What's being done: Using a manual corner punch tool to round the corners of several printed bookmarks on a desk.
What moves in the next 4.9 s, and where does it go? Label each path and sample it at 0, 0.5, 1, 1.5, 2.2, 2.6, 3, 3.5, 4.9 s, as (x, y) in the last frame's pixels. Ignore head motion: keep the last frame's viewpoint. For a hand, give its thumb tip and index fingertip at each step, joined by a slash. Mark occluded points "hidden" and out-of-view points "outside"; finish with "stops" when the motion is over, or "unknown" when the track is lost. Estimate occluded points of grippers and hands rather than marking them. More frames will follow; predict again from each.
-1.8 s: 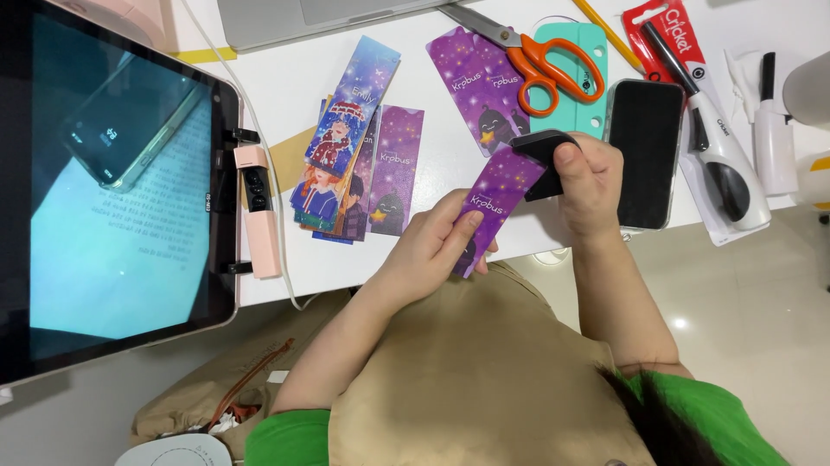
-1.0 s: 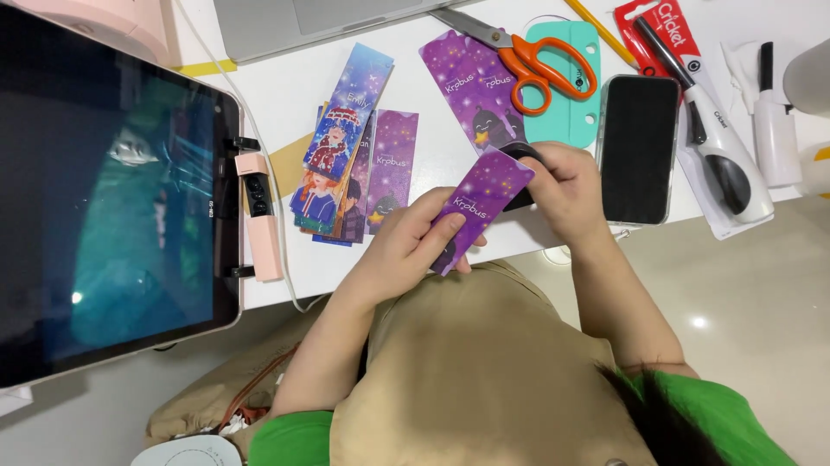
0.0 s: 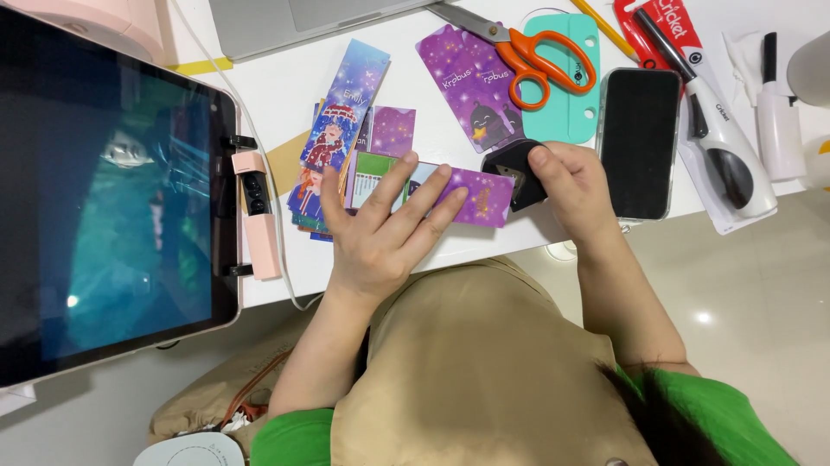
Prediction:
black corner punch: (516, 173) (513, 177) (516, 181) (517, 182) (517, 180) (554, 160) (527, 198) (499, 204) (507, 183)
purple Krobus bookmark: (431, 190) (433, 186) (434, 190) (435, 195) (432, 184) (438, 197) (455, 215) (407, 176) (415, 167)
left hand: (446, 206)/(467, 190) (447, 206)/(466, 186) (449, 209)/(471, 188) (452, 215)/(470, 195) (442, 202)/(469, 182) (426, 205)/(439, 176) (458, 222)/(464, 171) (449, 181)/(451, 186) (444, 182)/(444, 208)
right hand: (549, 152)/(543, 186) (537, 154)/(530, 191) (539, 159)/(531, 191) (545, 159)/(534, 193) (535, 157)/(519, 188) (585, 129)/(561, 168) (545, 188)/(528, 199) (519, 174)/(489, 190) (509, 161)/(503, 199)

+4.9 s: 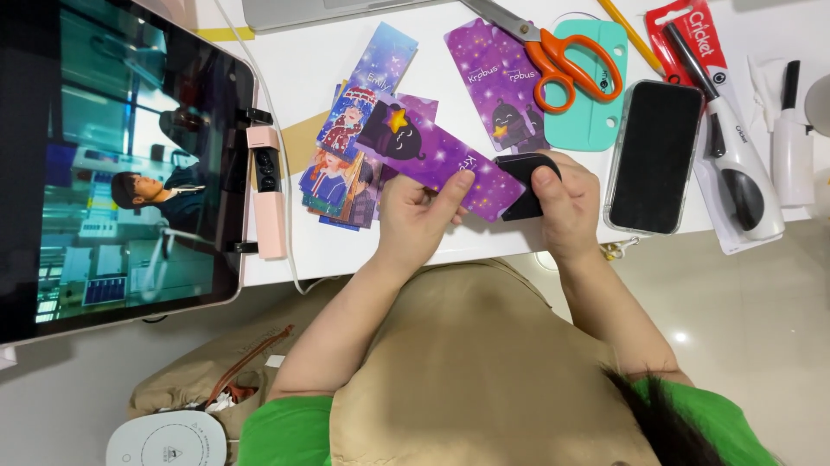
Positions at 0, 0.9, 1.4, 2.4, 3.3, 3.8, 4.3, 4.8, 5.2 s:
black corner punch: (529, 184) (531, 189) (530, 186) (534, 189) (533, 188) (552, 163) (556, 160) (566, 169) (569, 168)
purple Krobus bookmark: (440, 159) (440, 163) (481, 254) (481, 244) (480, 242) (479, 172) (501, 209) (507, 215) (506, 214)
left hand: (468, 177)/(464, 204) (465, 188)/(460, 205) (476, 227)/(495, 220) (488, 219)/(495, 223) (495, 213)/(483, 220) (478, 204)/(461, 135) (493, 225)/(501, 151) (498, 230)/(509, 156) (493, 233)/(503, 158)
right hand: (535, 163)/(522, 200) (533, 179)/(538, 215) (543, 166)/(544, 211) (549, 165)/(544, 209) (546, 168)/(535, 208) (575, 139)/(569, 187) (577, 139)/(567, 185) (578, 146)/(570, 189) (587, 149)/(574, 192)

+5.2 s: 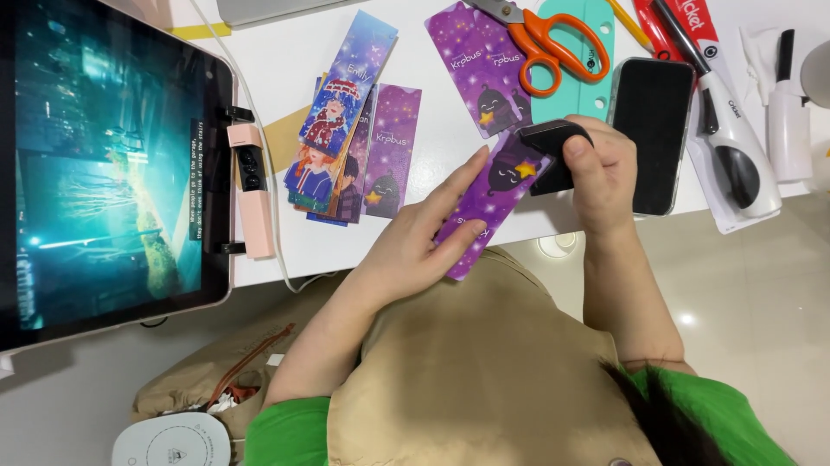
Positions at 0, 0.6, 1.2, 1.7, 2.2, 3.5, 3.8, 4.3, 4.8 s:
black corner punch: (554, 154) (535, 168) (525, 171) (523, 165) (530, 167) (567, 153) (578, 175) (519, 175) (541, 149)
purple Krobus bookmark: (488, 203) (443, 187) (441, 193) (443, 191) (447, 183) (449, 180) (468, 180) (428, 156) (423, 142)
left hand: (475, 223)/(481, 146) (463, 209)/(483, 199) (465, 220)/(479, 205) (470, 212)/(480, 201) (475, 202)/(484, 195) (465, 196)/(483, 185) (457, 195)/(466, 150) (469, 190)/(455, 183) (439, 162)/(443, 185)
right hand: (571, 134)/(560, 179) (554, 144)/(555, 187) (537, 153)/(546, 198) (535, 153)/(553, 190) (548, 142)/(553, 189) (593, 126)/(567, 164) (628, 153)/(557, 175) (552, 150)/(516, 179) (570, 119)/(552, 159)

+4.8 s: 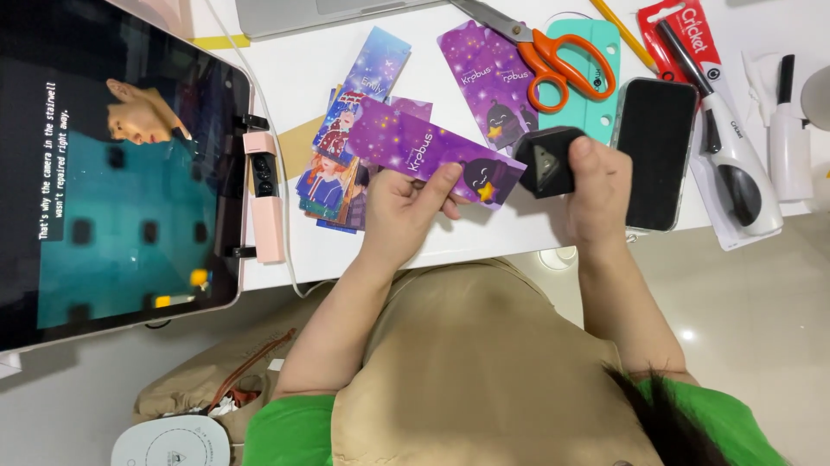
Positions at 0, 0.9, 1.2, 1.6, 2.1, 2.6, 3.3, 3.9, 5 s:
black corner punch: (549, 162) (529, 180) (530, 178) (532, 177) (529, 177) (528, 180) (526, 180) (539, 171) (506, 179)
purple Krobus bookmark: (434, 153) (440, 162) (438, 163) (465, 236) (474, 248) (481, 243) (477, 242) (451, 233) (417, 155)
left hand: (449, 172)/(452, 194) (464, 179)/(463, 206) (475, 197)/(470, 215) (466, 204)/(483, 184) (477, 223)/(495, 220) (484, 221)/(501, 210) (486, 216)/(494, 213) (472, 218)/(482, 203) (461, 187)/(457, 208)
right hand: (578, 134)/(560, 172) (537, 162)/(536, 201) (542, 166)/(538, 198) (543, 161)/(555, 204) (544, 155)/(555, 202) (545, 152)/(533, 202) (534, 155)/(533, 196) (561, 153)/(558, 191) (526, 162)/(515, 205)

